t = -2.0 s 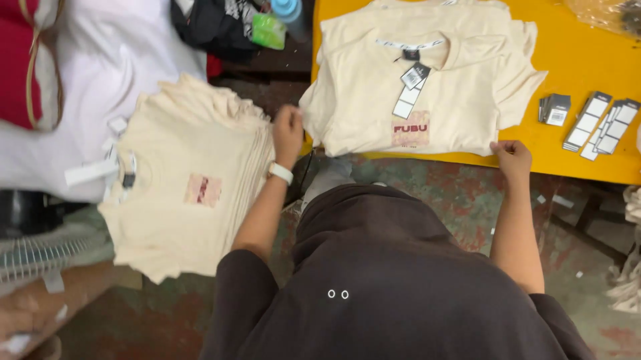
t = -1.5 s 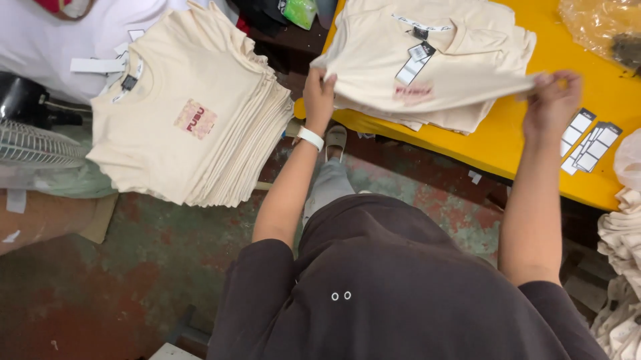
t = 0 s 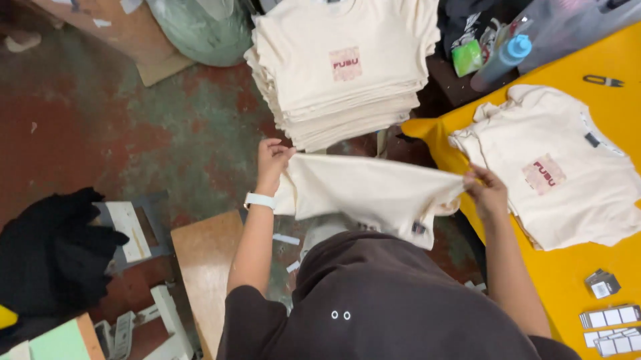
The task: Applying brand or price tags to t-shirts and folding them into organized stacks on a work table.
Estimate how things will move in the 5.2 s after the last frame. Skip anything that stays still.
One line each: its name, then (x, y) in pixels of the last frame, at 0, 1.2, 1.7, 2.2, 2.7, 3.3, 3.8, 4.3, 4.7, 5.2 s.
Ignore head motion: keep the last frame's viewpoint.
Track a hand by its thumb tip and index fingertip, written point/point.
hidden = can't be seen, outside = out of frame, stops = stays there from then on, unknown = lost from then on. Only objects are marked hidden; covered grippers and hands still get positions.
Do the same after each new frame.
cream FUBU t-shirt: (366, 190) (365, 201) (372, 122) outside (334, 38) stops
cream FUBU t-shirt: (556, 170) (556, 170) (556, 170) (556, 170) (556, 170) (556, 170) (540, 171) (539, 167) (525, 166) (525, 166)
black and white hang tags: hidden hidden hidden (348, 25) outside stops
left hand: (293, 153)/(279, 143) (285, 168)/(291, 168) (250, 133)/(256, 136) outside (286, 121)/(285, 117) (352, 117)/(354, 106) (472, 146)/(484, 145) (537, 213)/(540, 209) (573, 261)/(569, 259) (593, 283)/(590, 275)
right hand: (465, 183)/(472, 167) (469, 193)/(453, 185) (526, 113)/(516, 106) outside (436, 62)/(437, 60) (458, 99)/(463, 88) (539, 246)/(549, 251) (582, 289)/(609, 287) (583, 287)/(619, 290) (587, 291)/(618, 294)

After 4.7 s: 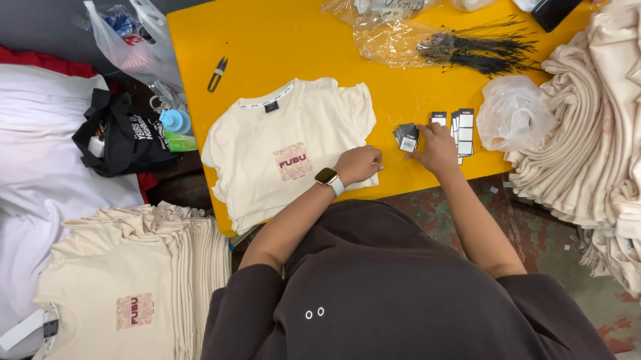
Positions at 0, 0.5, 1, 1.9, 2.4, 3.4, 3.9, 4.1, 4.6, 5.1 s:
black and white hang tags: (438, 125) (438, 125) (440, 139) (376, 144) (376, 147) (331, 160) (299, 172) (292, 172) (288, 169) (301, 157)
thin black tag string: hidden hidden hidden hidden (524, 12) (348, 115) (295, 145) (287, 145) (287, 158) (298, 128)
left hand: (380, 165)/(379, 162) (408, 146)/(402, 140) (404, 140)/(402, 138) (383, 125)/(384, 114) (385, 131)/(383, 119) (326, 146)/(320, 130) (291, 157)/(284, 147) (285, 156)/(279, 147) (279, 165)/(284, 164) (294, 156)/(296, 149)
right hand: (410, 154)/(420, 125) (415, 151)/(423, 128) (444, 130)/(449, 106) (526, 18)/(514, 14) (536, 3)/(532, 0) (348, 112)/(351, 105) (297, 143)/(299, 146) (289, 143)/(290, 147) (293, 156)/(290, 151) (292, 111)/(293, 107)

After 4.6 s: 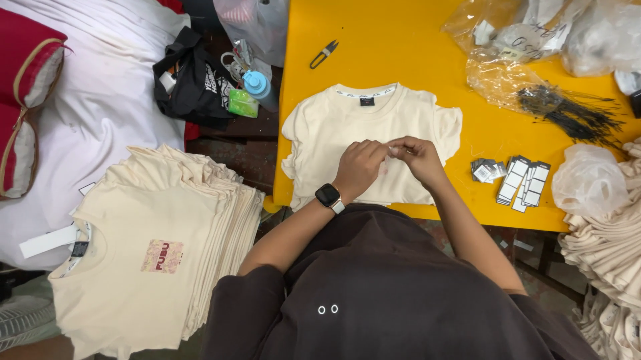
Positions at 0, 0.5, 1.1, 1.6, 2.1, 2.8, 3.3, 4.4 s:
black and white hang tags: (384, 160) (383, 154) (365, 159) (365, 159) (365, 159) (365, 159) (359, 169) (363, 140)
thin black tag string: (389, 149) (391, 125) (381, 104) (380, 104) (379, 104) (379, 104) (366, 110) (363, 106)
left hand: (382, 153)/(387, 154) (380, 150)/(385, 144) (368, 111)/(366, 113) (368, 108)/(366, 111) (368, 110)/(367, 110) (371, 113)/(370, 111) (376, 150)/(379, 151) (360, 112)/(361, 112)
right hand: (391, 149)/(389, 144) (392, 107)/(394, 104) (386, 109)/(385, 98) (386, 109)/(385, 99) (383, 110)/(383, 101) (381, 112)/(379, 90) (364, 111)/(364, 104) (364, 100)/(365, 103)

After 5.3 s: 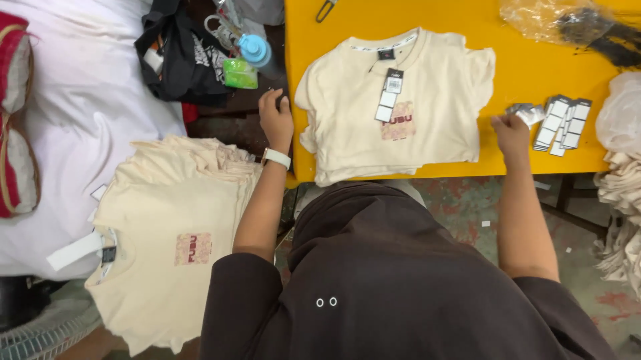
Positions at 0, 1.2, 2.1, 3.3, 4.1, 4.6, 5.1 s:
cream FUBU t-shirt: (396, 105) (435, 148) (336, 253) (306, 249) (305, 300) (81, 288) (190, 238)
black and white hang tags: (389, 95) hidden hidden (322, 229) hidden hidden (69, 252)
left hand: (287, 97)/(285, 91) (232, 228)/(205, 237) outside (284, 353)/(281, 339) outside outside (247, 309)/(232, 303)
right hand: (492, 114)/(494, 116) (624, 3)/outside (390, 110)/(378, 109) (370, 152)/(359, 155) (314, 173)/(297, 189) (138, 162)/(113, 185) (246, 191)/(226, 198)

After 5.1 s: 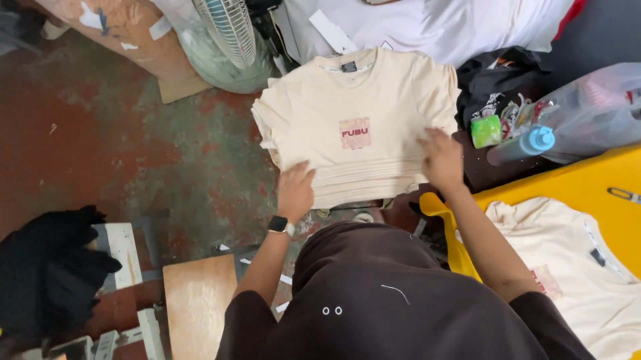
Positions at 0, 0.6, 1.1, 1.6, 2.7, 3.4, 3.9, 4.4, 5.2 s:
cream FUBU t-shirt: (355, 120) (347, 102) stops
cream FUBU t-shirt: (556, 268) (534, 272) (545, 274) (552, 271) (548, 263) stops
left hand: (306, 188)/(311, 172) (432, 206)/(438, 193) (523, 230)/(516, 209) (572, 328)/(577, 316) outside outside outside outside outside
right hand: (428, 157)/(419, 141) (591, 339)/(597, 341) outside outside outside outside outside outside outside

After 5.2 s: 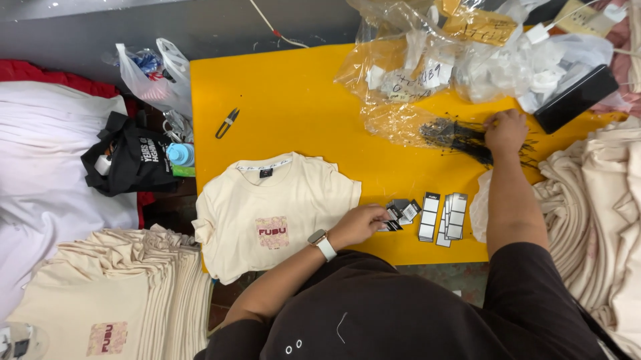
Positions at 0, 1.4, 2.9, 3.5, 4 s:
black and white hang tags: (389, 222) (329, 238) hidden (279, 231) (276, 223)
thin black tag string: (488, 126) (329, 194) (278, 221) (284, 204) (283, 173)
left hand: (384, 225)/(388, 222) (328, 231)/(328, 227) (264, 230)/(273, 225) (270, 223)/(273, 218) (273, 177)/(272, 175)
right hand: (489, 123)/(487, 123) (338, 188)/(339, 183) (285, 219)/(284, 220) (284, 191)/(285, 188) (291, 175)/(287, 165)

